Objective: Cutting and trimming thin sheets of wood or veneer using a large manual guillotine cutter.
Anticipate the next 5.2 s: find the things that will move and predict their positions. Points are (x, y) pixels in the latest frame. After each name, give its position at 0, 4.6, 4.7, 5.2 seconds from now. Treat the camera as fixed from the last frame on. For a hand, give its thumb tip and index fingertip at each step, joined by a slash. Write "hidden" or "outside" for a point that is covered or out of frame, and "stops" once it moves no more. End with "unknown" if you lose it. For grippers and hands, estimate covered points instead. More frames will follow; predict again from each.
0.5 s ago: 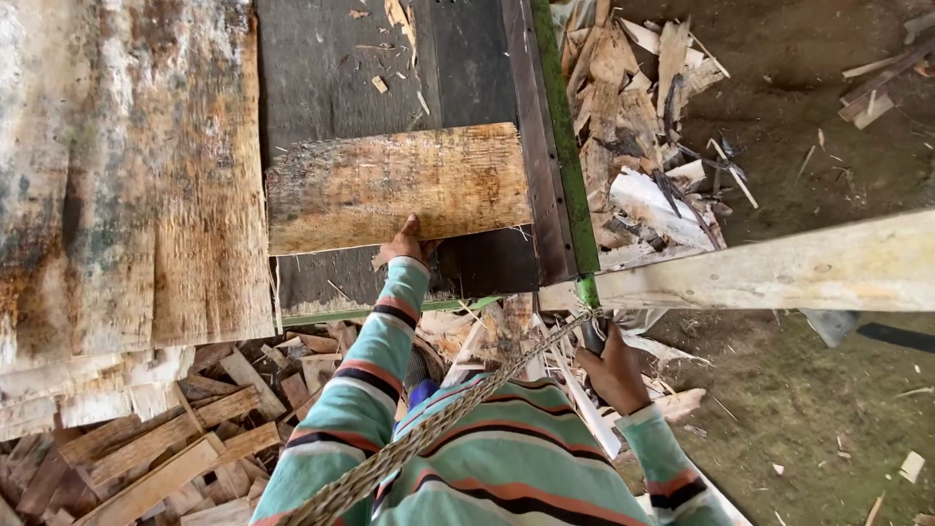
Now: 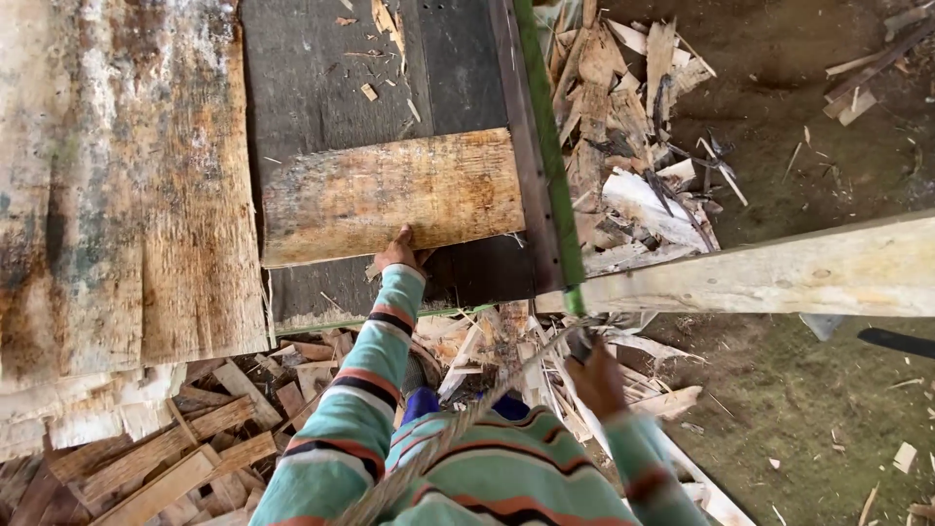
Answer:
green guillotine blade arm with handle: (538, 139) (538, 52) stops
large stained veneer sheet: (139, 168) (62, 217) (50, 199) (12, 196)
left hand: (405, 222)/(409, 230) outside outside outside
right hand: (566, 351)/(584, 333) (406, 377)/(421, 347) (349, 366)/(369, 335) (283, 336)/(303, 331)

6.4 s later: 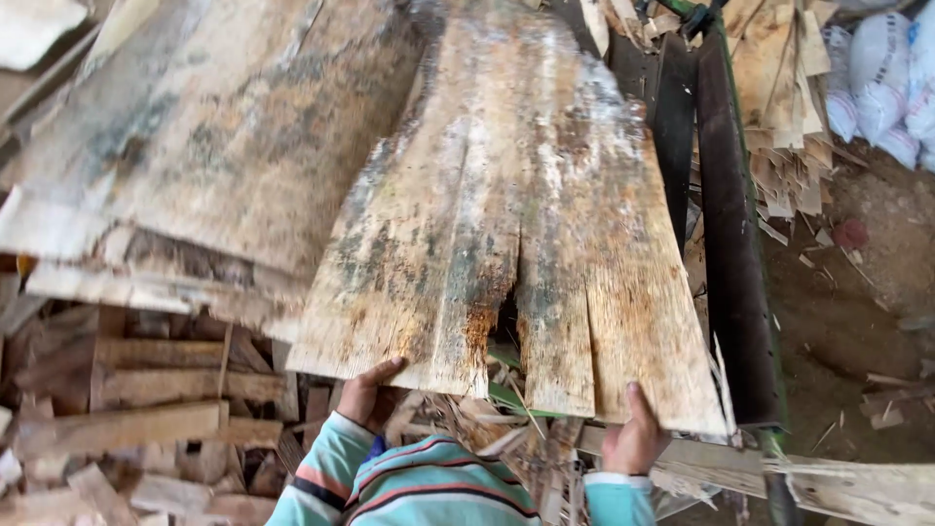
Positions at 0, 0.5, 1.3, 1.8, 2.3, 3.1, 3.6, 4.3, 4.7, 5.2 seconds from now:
large stained veneer sheet: (504, 226) (531, 253) (556, 272) (593, 263) (597, 252) (584, 247) (568, 275) (499, 216) (536, 213) (536, 213)
long narrow veneer strip: hidden hidden hidden hidden hidden hidden hidden (670, 276) (682, 273) (629, 275)
left hand: (392, 365)/(408, 362) (398, 403)/(420, 423) (428, 428)/(440, 429) (461, 423)/(470, 420) (464, 420)/(469, 419) (459, 395)/(461, 401) (439, 395)/(445, 394) (336, 381)/(342, 385) (406, 398)/(374, 416) (538, 408)/(544, 384)
right hand: (629, 384)/(634, 376) (617, 439)/(622, 430) (574, 460)/(562, 456) (594, 488)/(579, 480) (708, 482)/(681, 471) (597, 439)/(585, 436) (598, 448)/(589, 444) (660, 521)/(666, 507) (613, 442)/(606, 436) (669, 495)/(647, 477)

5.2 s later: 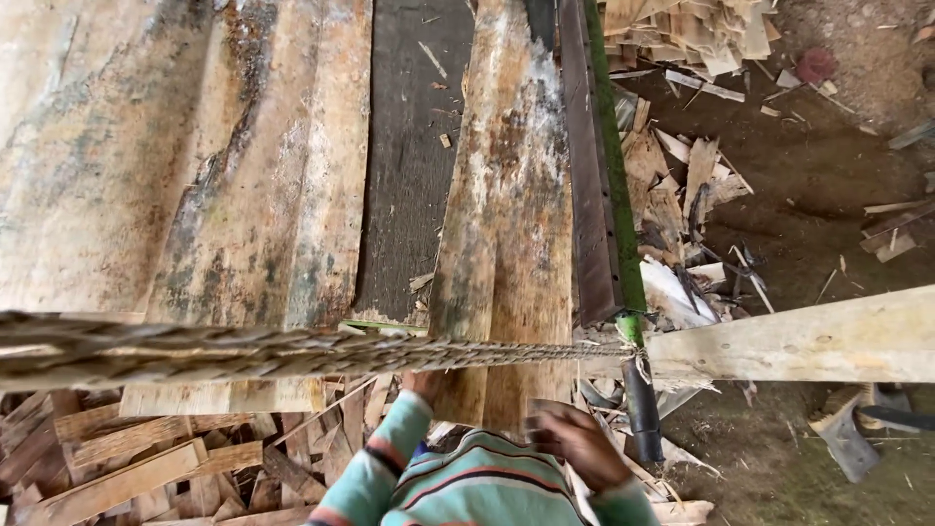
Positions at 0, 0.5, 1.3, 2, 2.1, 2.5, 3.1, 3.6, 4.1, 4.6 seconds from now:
green guillotine blade arm with handle: (596, 153) (584, 145) (582, 142) (573, 149) (571, 148) (595, 162) (595, 162) (584, 156) (592, 166) (579, 157)
long narrow veneer strip: (508, 212) (490, 179) (501, 131) (457, 186) (455, 199) (475, 224) (498, 194) (464, 216) (469, 212) (474, 202)
left hand: (450, 368)/(451, 344) (452, 306)/(440, 305) (465, 236)/(449, 236) (410, 317)/(423, 306) (404, 346)/(421, 334) (423, 362)/(413, 354) (463, 341)/(481, 345) (381, 334)/(398, 329) (410, 369)/(416, 352) (443, 338)/(428, 290)
right hand: (539, 422)/(524, 410) (598, 399)/(616, 367) (602, 393)/(616, 361) (578, 396)/(591, 378) (608, 376)/(574, 378) (494, 409)/(516, 381) (466, 377)/(469, 358) (593, 399)/(604, 383) (599, 392)/(609, 354) (602, 402)/(611, 360)

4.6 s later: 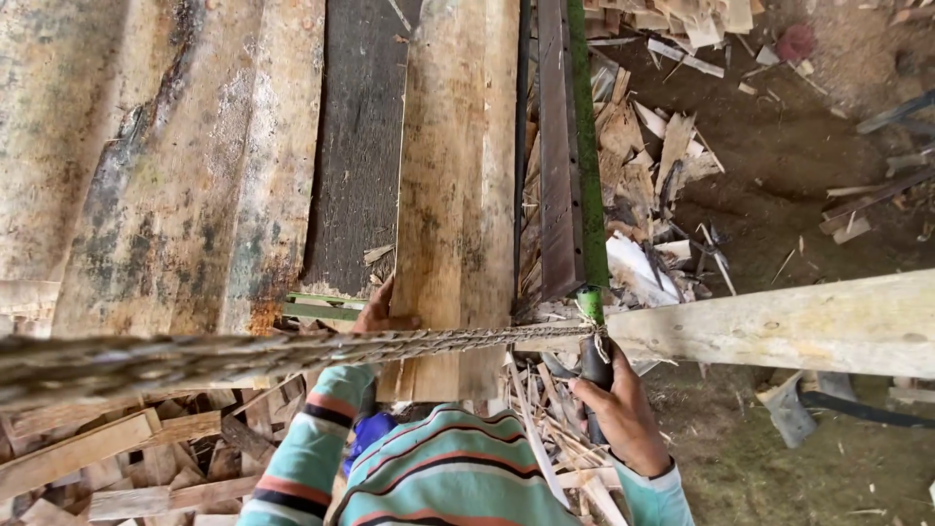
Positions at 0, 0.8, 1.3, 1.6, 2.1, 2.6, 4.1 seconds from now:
green guillotine blade arm with handle: (568, 131) (571, 129) (568, 137) (558, 158) (568, 145) stops
long narrow veneer strip: (457, 175) (481, 144) (471, 143) (490, 144) (433, 186) (423, 204) (142, 241)
left hand: (420, 316)/(407, 266) (445, 262)/(429, 223) (443, 246)/(425, 206) (449, 247)/(429, 207) (376, 308)/(365, 265) (329, 317)/(327, 292) (33, 338)/(106, 285)
right hand: (578, 386)/(590, 344) (570, 371)/(589, 334) (580, 366)/(594, 338) (533, 377)/(555, 350) (568, 357)/(566, 345) (450, 358)/(445, 351) (296, 254)/(295, 256)

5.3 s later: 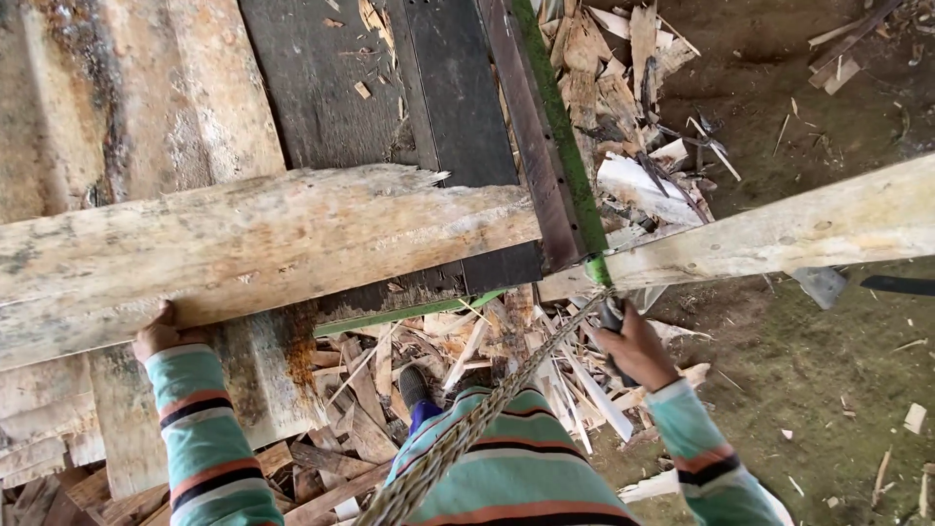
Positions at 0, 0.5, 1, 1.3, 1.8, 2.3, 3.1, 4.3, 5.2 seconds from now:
green guillotine blade arm with handle: (544, 124) (595, 99) (537, 121) (555, 99) (539, 96) (547, 85) (537, 86) (551, 120) (493, 87)
long narrow veneer strip: (234, 251) (255, 249) (207, 258) (230, 241) (376, 111) (422, 153) (448, 122) (469, 115) (409, 163)
left hand: (154, 299)/(158, 297) (173, 289)/(178, 288) (209, 284)/(210, 280) (210, 248)/(185, 240) (293, 103)/(291, 94) (419, 370)/(417, 348) (447, 292)/(428, 261) (467, 239)/(434, 194) (426, 330)/(409, 305)
right hand: (594, 332)/(605, 314) (668, 312)/(684, 304) (589, 332)/(606, 334) (614, 335)/(624, 330) (595, 338)/(610, 343) (607, 331)/(616, 330) (617, 335)/(624, 302) (582, 327)/(589, 308) (572, 348)/(586, 340)

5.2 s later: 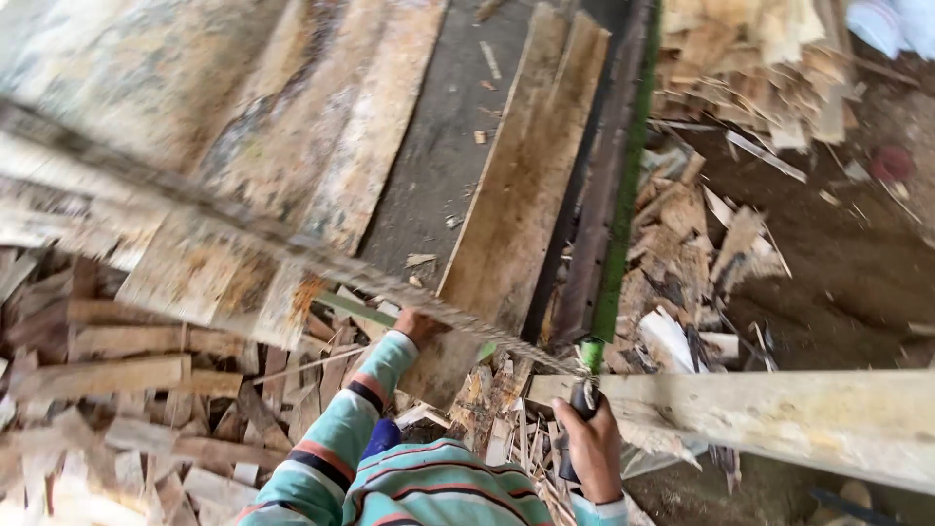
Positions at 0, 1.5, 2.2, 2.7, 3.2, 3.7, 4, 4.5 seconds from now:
green guillotine blade arm with handle: (614, 175) hidden (673, 181) stops
large stained veneer sheet: (307, 153) (307, 153) (293, 152) (374, 180) (449, 193) (445, 172) (442, 171) (491, 236)
left hand: (443, 331)/(443, 304) (264, 300)/(247, 293) (226, 292)/(237, 293) (341, 345)/(347, 335) (430, 354)/(439, 345) (390, 303)/(433, 315) (403, 312)/(423, 318) (405, 349)/(416, 338)

